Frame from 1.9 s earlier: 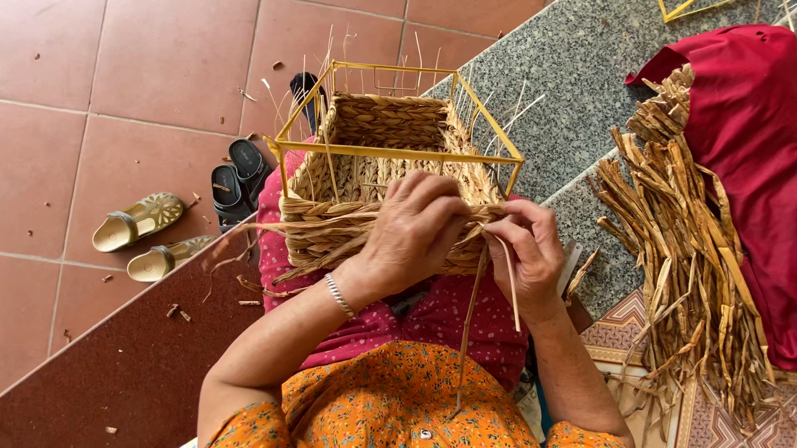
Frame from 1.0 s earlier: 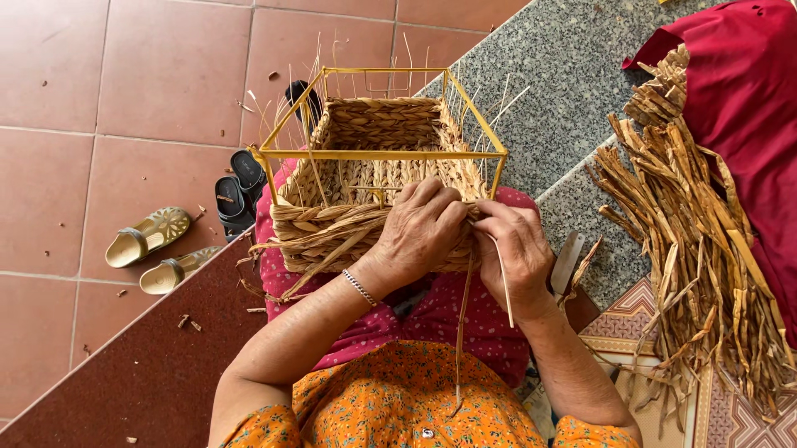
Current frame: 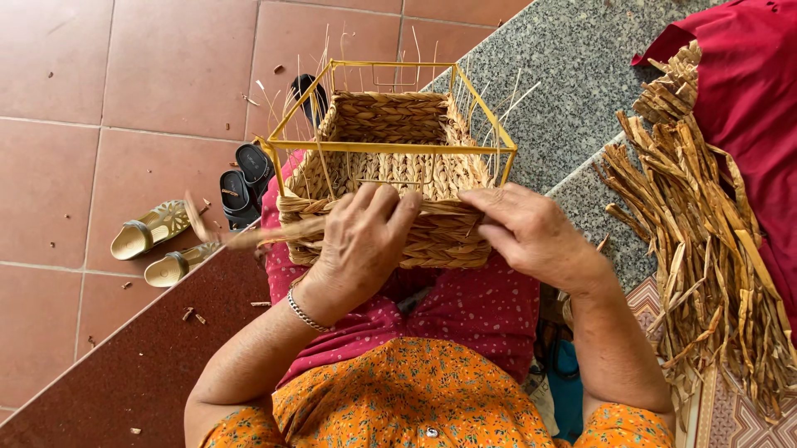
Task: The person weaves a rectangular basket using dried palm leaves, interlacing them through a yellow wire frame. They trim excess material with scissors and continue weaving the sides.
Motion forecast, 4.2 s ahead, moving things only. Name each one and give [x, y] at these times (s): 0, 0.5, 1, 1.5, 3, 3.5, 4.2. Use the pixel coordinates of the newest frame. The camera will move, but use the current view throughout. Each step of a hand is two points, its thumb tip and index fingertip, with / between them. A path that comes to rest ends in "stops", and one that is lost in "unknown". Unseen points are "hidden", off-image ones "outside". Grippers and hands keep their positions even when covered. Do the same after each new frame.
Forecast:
left hand: [395, 214]/[411, 193] [433, 219]/[436, 196] [441, 210]/[437, 218] [407, 214]/[414, 182] [381, 211]/[386, 195] [431, 189]/[423, 190] [373, 200]/[374, 182]
right hand: [481, 225]/[463, 193] [471, 200]/[473, 189] [470, 199]/[467, 188] [454, 206]/[452, 194] [443, 202]/[441, 188] [452, 197]/[452, 180] [432, 194]/[440, 196]

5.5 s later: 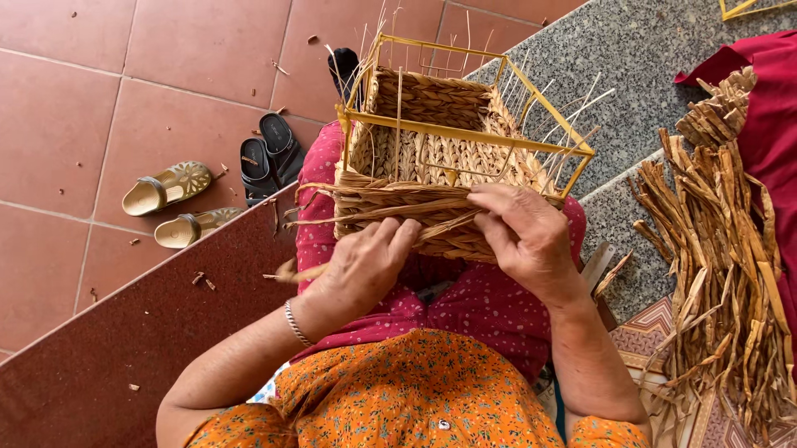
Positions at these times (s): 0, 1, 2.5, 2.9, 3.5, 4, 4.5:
woven basket with yellow wire frame: [448, 156] [456, 167] [451, 175] [444, 172] [447, 171] [451, 170] [447, 164]
left hand: [405, 244]/[413, 223] [454, 242]/[476, 210] [438, 194]/[444, 196] [402, 158]/[396, 139] [411, 200]/[409, 199] [394, 91]/[399, 83] [382, 238]/[386, 223]
right hand: [474, 213]/[473, 200] [472, 241]/[485, 239] [467, 253]/[485, 246] [461, 241]/[457, 225] [455, 237]/[457, 217] [449, 219]/[430, 190] [444, 195]/[441, 182]

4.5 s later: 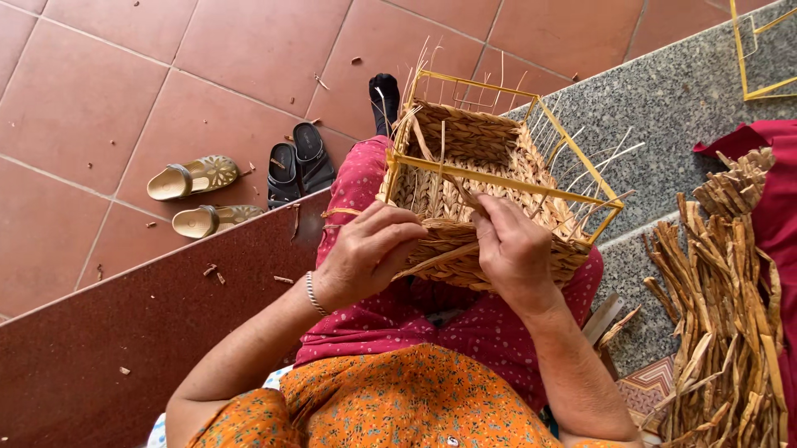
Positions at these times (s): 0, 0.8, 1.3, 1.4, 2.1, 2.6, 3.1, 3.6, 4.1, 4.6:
left hand: [416, 244]/[423, 230] [468, 244]/[467, 218] [450, 250]/[437, 249] [447, 256]/[433, 255] [422, 267]/[401, 233] [406, 265]/[410, 253] [443, 230]/[452, 194] [462, 245]/[464, 239] [406, 214]/[410, 203] [426, 253]/[415, 213]
right hand: [475, 213]/[474, 201] [384, 348]/[360, 337] [459, 209]/[473, 205] [459, 207]/[474, 205] [459, 222]/[465, 212] [471, 248]/[458, 212] [474, 218]/[475, 204] [473, 211]/[474, 197] [468, 203]/[470, 207] [466, 195]/[478, 199]

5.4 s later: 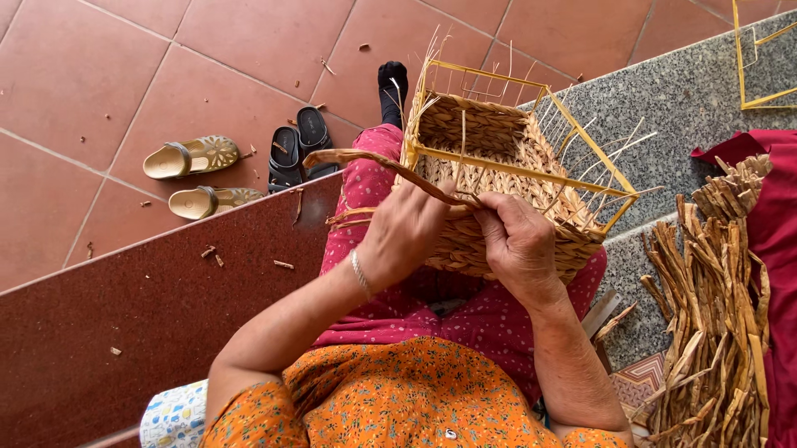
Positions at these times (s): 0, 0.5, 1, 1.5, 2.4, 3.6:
woven basket with yellow wire frame: [504, 174] [506, 173] [510, 175] [511, 191] [506, 194] [489, 169]
left hand: [456, 218]/[454, 196] [453, 245]/[457, 230] [431, 215]/[433, 206] [422, 209]/[397, 212] [417, 206]/[398, 212] [311, 175]/[309, 172]
right hand: [475, 209]/[478, 199] [462, 203]/[465, 193] [455, 207]/[467, 208] [547, 239]/[555, 239] [665, 302]/[665, 303] [457, 203]/[463, 198]

